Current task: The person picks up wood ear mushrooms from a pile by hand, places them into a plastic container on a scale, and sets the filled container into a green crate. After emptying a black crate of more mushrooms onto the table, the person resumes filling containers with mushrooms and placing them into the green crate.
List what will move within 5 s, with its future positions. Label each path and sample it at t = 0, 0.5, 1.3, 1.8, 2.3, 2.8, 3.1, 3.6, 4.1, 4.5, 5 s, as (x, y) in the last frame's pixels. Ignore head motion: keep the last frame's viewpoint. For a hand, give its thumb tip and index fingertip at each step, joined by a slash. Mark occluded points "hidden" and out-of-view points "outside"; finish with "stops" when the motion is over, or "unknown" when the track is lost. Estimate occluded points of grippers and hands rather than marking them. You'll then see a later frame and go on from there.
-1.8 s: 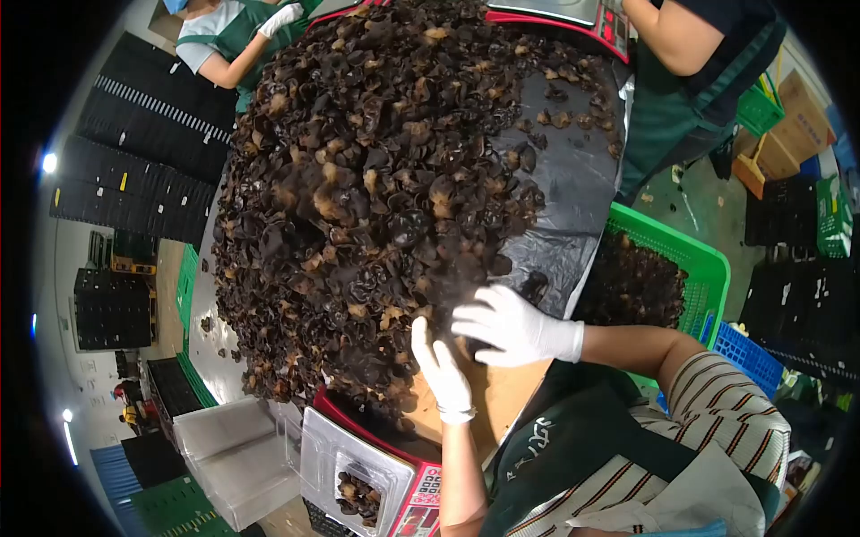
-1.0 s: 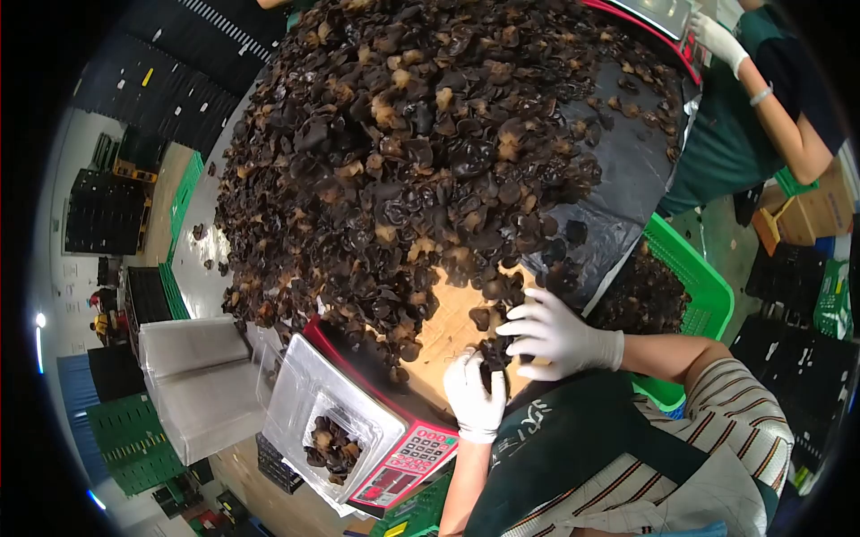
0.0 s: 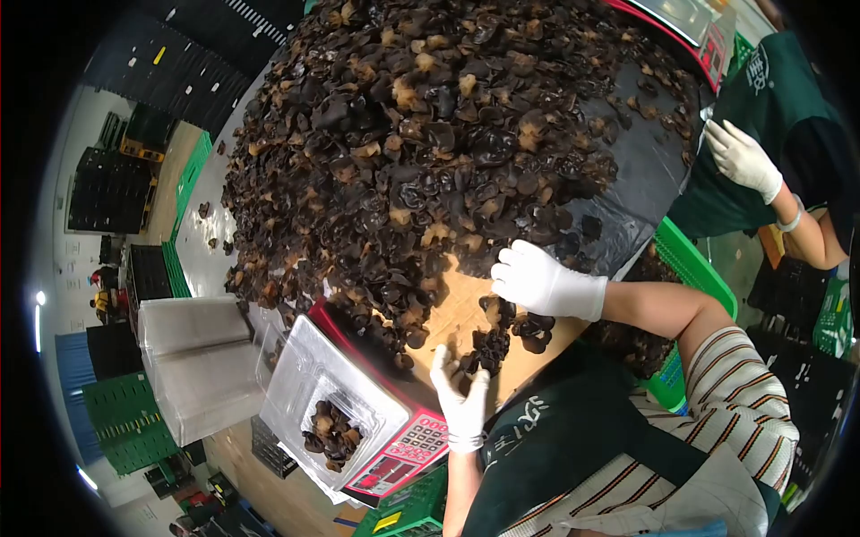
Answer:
handful of wood ear mushrooms: (486, 353) (495, 322) (491, 362) (477, 360) (477, 361) (473, 365) (480, 365) (513, 314) (495, 275) (482, 346) (480, 383)
dark wood ear mushroom cluster: hidden hidden hidden hidden hidden hidden hidden hidden (560, 291) (548, 311) (542, 301)
left hand: (484, 373)/(442, 347) (502, 343)/(483, 314) (505, 358)/(489, 341) (488, 371)/(454, 345) (475, 364)/(464, 345) (445, 367)/(469, 346) (471, 346)/(468, 341) (524, 317)/(514, 301) (501, 280)/(484, 259) (472, 335)/(475, 323) (493, 384)/(484, 353)
right hand: (511, 295)/(507, 288) (624, 304)/(630, 301) (514, 343)/(510, 338) (506, 347)/(493, 334) (594, 302)/(585, 290) (572, 322)/(564, 322) (566, 347)/(554, 337) (556, 313)/(544, 290) (561, 261)/(534, 262) (551, 264)/(530, 291) (532, 290)/(510, 271)

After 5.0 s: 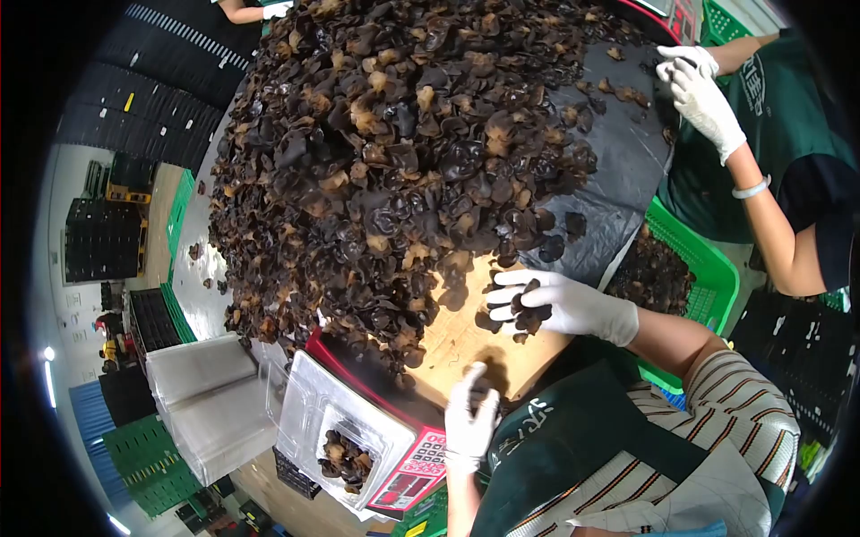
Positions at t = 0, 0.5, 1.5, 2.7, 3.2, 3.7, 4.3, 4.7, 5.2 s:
handful of wood ear mushrooms: (480, 396) (508, 414) (331, 459) hidden hidden hidden hidden hidden hidden
dark wood ear mushroom cluster: (529, 311) (526, 283) (328, 443) hidden hidden hidden hidden hidden hidden
small handful of wood ear mushrooms: hidden hidden hidden hidden (475, 379) (453, 344) (469, 344) (442, 389) (448, 371)
black wood ear mushroom clump: hidden hidden hidden hidden (485, 383) (485, 383) (485, 383) (485, 383) (474, 361)
left hand: (493, 395)/(480, 367) (512, 414)/(509, 402) (346, 465)/(310, 452) (405, 443)/(363, 417) (486, 387)/(473, 368) (460, 342)/(448, 326) (479, 343)/(467, 321) (444, 379)/(438, 368) (454, 370)/(428, 352)
right hand: (517, 303)/(495, 284) (499, 286)/(491, 279) (324, 462)/(315, 442) (497, 364)/(482, 341) (541, 327)/(525, 312) (511, 310)/(499, 297) (537, 304)/(520, 285) (547, 344)/(532, 329) (500, 335)/(494, 337)

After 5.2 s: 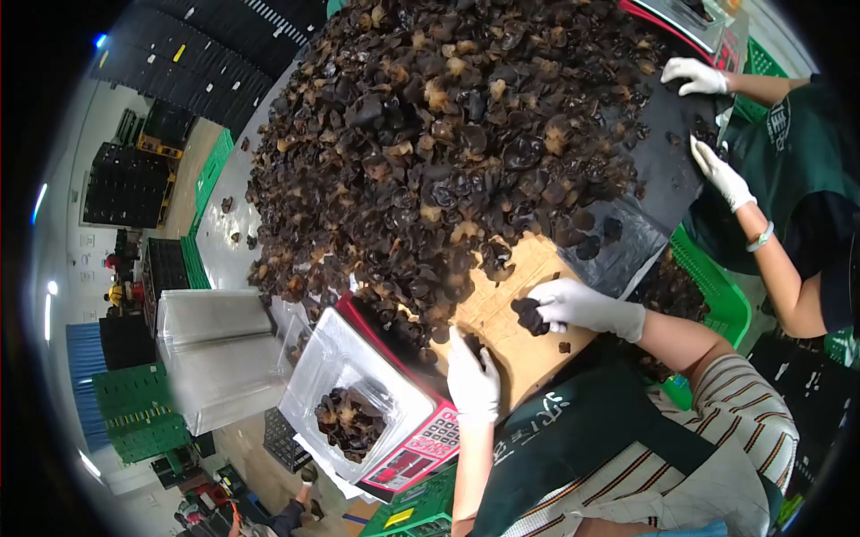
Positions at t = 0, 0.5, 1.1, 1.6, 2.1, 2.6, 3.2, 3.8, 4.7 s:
small handful of wood ear mushrooms: (474, 350) (506, 350) (320, 431) hidden hidden hidden hidden hidden hidden
left hand: (480, 350)/(459, 328) (513, 349)/(505, 327) (334, 436)/(308, 428) (303, 460)/(293, 437) (300, 472)/(294, 452) (350, 435)/(316, 422) (337, 465)/(310, 452) (370, 449)/(342, 442) (380, 441)/(357, 435)
right hand: (535, 317)/(527, 320) (533, 329)/(519, 320) (337, 434)/(317, 411) (331, 411)/(308, 394) (363, 399)/(346, 387) (361, 406)/(344, 395) (315, 426)/(312, 418) (355, 453)/(350, 451) (326, 366)/(328, 365)

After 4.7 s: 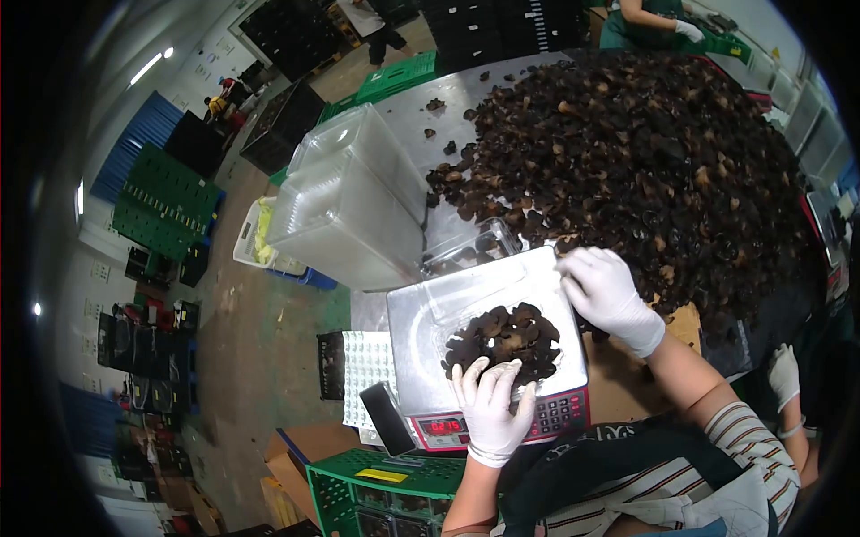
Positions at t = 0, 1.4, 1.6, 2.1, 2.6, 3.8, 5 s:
large wood ear mushroom piece: hidden hidden hidden (429, 353) (481, 368) (613, 405) (581, 392)
left hand: (529, 386)/(517, 366) (507, 390)/(504, 386) (465, 384)/(460, 383) (415, 361)/(406, 360) (493, 367)/(489, 362) (610, 410)/(609, 390) (581, 409)/(586, 388)
right hand: (562, 285)/(562, 285) (524, 339)/(522, 336) (528, 332)/(527, 334) (524, 339)/(530, 341) (539, 320)/(542, 313) (618, 398)/(619, 387) (618, 363)/(613, 358)

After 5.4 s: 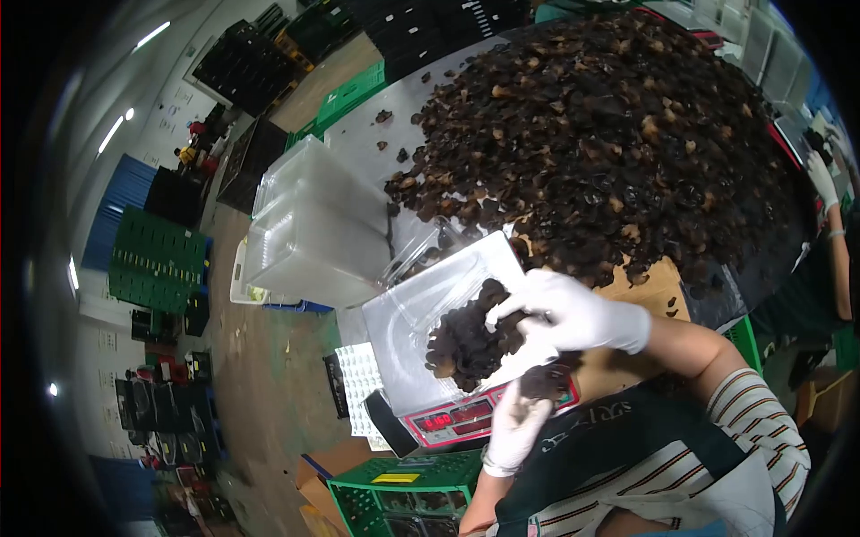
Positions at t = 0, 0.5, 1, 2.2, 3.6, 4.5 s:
left hand: (548, 401)/(543, 370) (660, 387)/(668, 359) (626, 340)/(638, 327) (636, 335)/(624, 308) (390, 341)/(397, 323) (509, 327)/(496, 290)
right hand: (532, 319)/(510, 313) (689, 344)/(689, 355) (658, 304)/(657, 296) (621, 264)/(617, 255) (599, 277)/(601, 264) (615, 309)/(608, 292)

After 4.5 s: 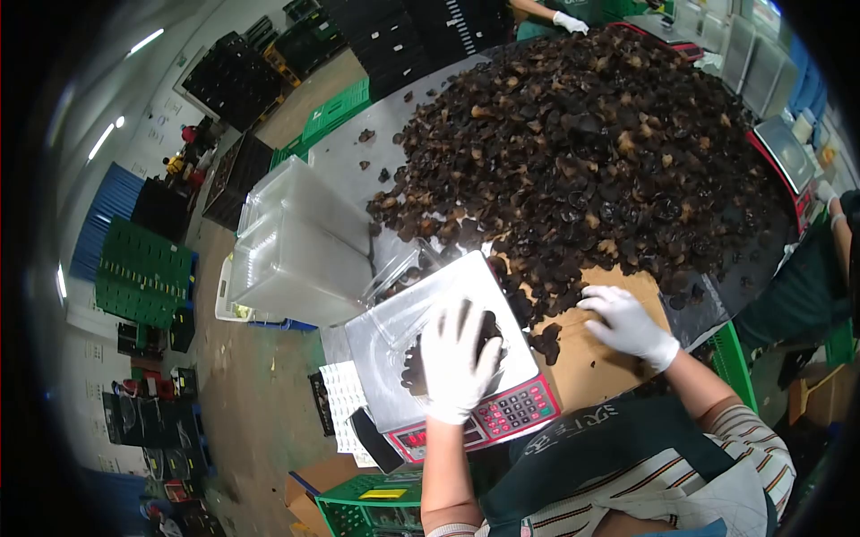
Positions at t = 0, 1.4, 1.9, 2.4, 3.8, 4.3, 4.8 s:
left hand: (487, 344)/(473, 309) (469, 325)/(455, 303) (443, 330)/(427, 305) (480, 343)/(470, 321) (481, 389)/(461, 358) (375, 409)/(362, 394) (479, 372)/(442, 342)
right hand: (593, 323)/(586, 307) (511, 367)/(505, 351) (495, 346)/(495, 327) (494, 353)/(501, 341) (613, 365)/(602, 360) (556, 354)/(548, 348) (479, 353)/(467, 349)

